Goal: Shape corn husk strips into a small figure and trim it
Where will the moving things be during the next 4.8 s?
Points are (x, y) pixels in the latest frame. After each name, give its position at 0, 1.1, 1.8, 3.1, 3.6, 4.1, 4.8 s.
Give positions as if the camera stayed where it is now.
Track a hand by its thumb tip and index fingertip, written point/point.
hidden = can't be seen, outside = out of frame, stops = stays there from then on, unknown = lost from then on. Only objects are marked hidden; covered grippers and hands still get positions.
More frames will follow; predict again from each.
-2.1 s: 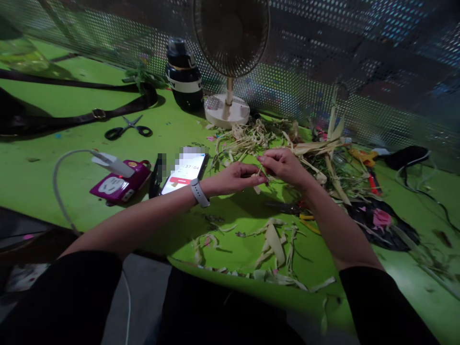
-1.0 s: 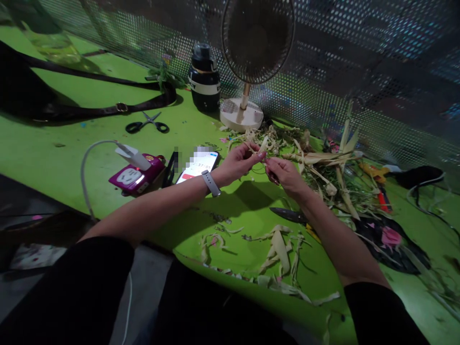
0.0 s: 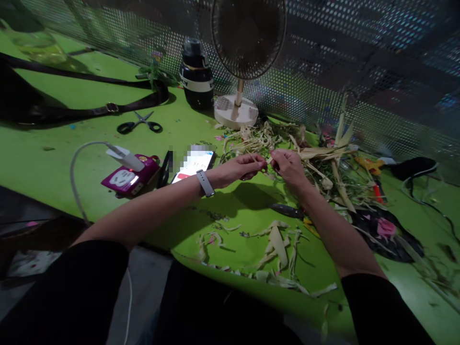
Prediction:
small knotted corn husk figure: (267, 164) (256, 151) (254, 151) (267, 158) (263, 174) (253, 151) (251, 144)
left hand: (266, 167)/(265, 169) (261, 154)/(257, 151) (260, 154)/(255, 152) unknown
right hand: (269, 151)/(273, 167) (250, 173)/(253, 179) (249, 173)/(253, 183) (266, 154)/(265, 165) (266, 152)/(261, 161) (260, 157)/(266, 160) (262, 150)/(264, 158)

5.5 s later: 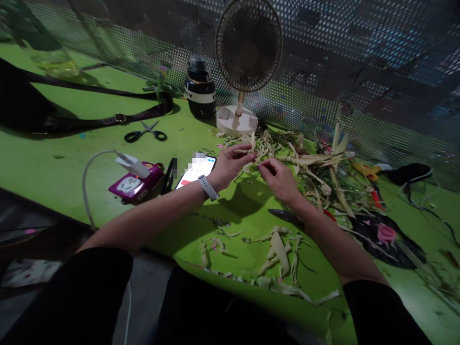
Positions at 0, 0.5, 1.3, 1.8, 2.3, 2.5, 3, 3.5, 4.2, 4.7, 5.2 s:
small knotted corn husk figure: (254, 152) (259, 150) (268, 166) (263, 165) (265, 167) (266, 168) (266, 162) (263, 158) stops
left hand: (258, 156)/(254, 147) (258, 155)/(256, 151) (269, 173)/(258, 185) (269, 160)/(262, 178) (265, 166)/(267, 175) (269, 176)/(270, 177) (268, 171)/(268, 165) (262, 163)/(260, 158) (263, 167)/(261, 158) (261, 164)/(258, 156) (264, 164)/(263, 164)
right hand: (257, 167)/(258, 171) (274, 155)/(271, 156) (275, 153)/(275, 164) (266, 157)/(260, 163) (275, 152)/(270, 158) (274, 153)/(268, 160) (276, 154)/(263, 153) (274, 159)/(270, 158) (268, 160)/(266, 162) stops

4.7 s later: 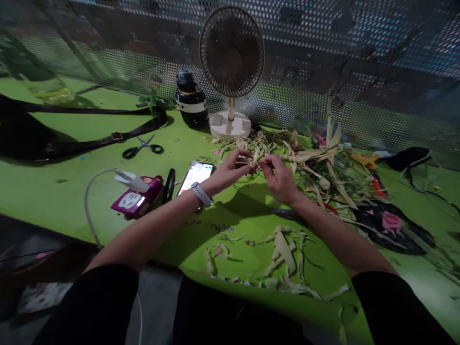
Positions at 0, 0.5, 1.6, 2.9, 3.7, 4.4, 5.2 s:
small knotted corn husk figure: (255, 162) (258, 161) (251, 172) (256, 170) (256, 169) (255, 159) (251, 164)
left hand: (256, 167)/(253, 158) (259, 166)/(259, 166) (252, 174)/(251, 171) (259, 164)/(252, 175) (256, 167)/(250, 174) (252, 161)/(254, 154) (252, 161)/(251, 156)
right hand: (260, 164)/(260, 166) (261, 163)/(262, 164) (256, 174)/(254, 174) (255, 175)/(256, 175) (260, 169)/(262, 171) (258, 166)/(260, 154) (254, 175)/(250, 173)

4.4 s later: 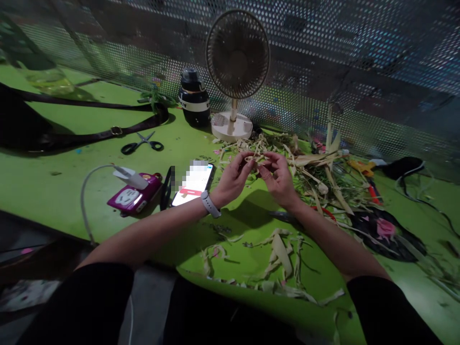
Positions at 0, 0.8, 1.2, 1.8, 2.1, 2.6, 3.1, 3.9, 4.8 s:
small knotted corn husk figure: (257, 161) (252, 166) (254, 166) (258, 172) (260, 162) (257, 165) (261, 164) (255, 161) (260, 168)
left hand: (254, 163)/(256, 156) (253, 163)/(252, 158) (259, 165)/(260, 163) (264, 169)/(266, 167) (261, 164)/(265, 158) (262, 167)/(259, 162) (260, 169)/(266, 163) (258, 162)/(258, 165) (257, 173)/(263, 168)
right hand: (260, 168)/(262, 156) (255, 176)/(251, 175) (258, 176)/(253, 172) (262, 181)/(256, 179) (271, 168)/(267, 169) (264, 177)/(259, 174) (264, 167)/(263, 167) (266, 166)/(264, 160) (259, 172)/(265, 164)

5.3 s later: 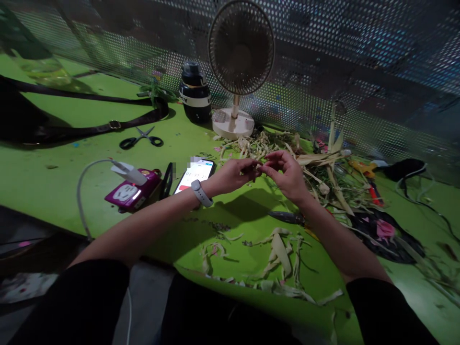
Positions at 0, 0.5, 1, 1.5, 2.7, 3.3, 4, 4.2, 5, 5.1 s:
left hand: (259, 175)/(262, 171) (263, 174)/(264, 169) (266, 179)/(267, 178) (264, 177)/(264, 174) (260, 162)/(256, 165) (260, 162)/(256, 170) (262, 164)/(254, 173) stops
right hand: (260, 167)/(266, 158) (262, 165)/(271, 150) (264, 164)/(268, 151) (263, 170)/(263, 160) (260, 168)/(267, 176) (262, 170)/(266, 178) (267, 161)/(270, 172) (266, 162)/(268, 171) (259, 168)/(262, 175) (259, 167)/(262, 174)

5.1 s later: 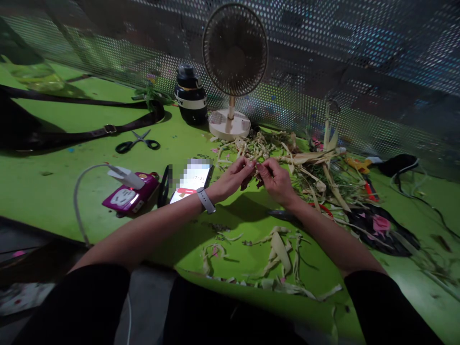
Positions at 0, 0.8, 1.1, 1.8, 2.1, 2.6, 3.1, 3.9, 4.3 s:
left hand: (258, 163)/(250, 172) (255, 158)/(245, 166) (256, 157)/(246, 165) (259, 168)/(256, 168) (260, 169)/(256, 170) (254, 158)/(251, 157) (256, 160)/(253, 156) (258, 163)/(251, 167) (260, 164)/(252, 169)
right hand: (256, 167)/(260, 174) (257, 168)/(258, 180) (259, 167)/(261, 181) (257, 169)/(261, 176) (258, 166)/(262, 175) (250, 171)/(247, 174) (253, 170)/(255, 179) (260, 162)/(263, 175) (254, 171)/(254, 179)

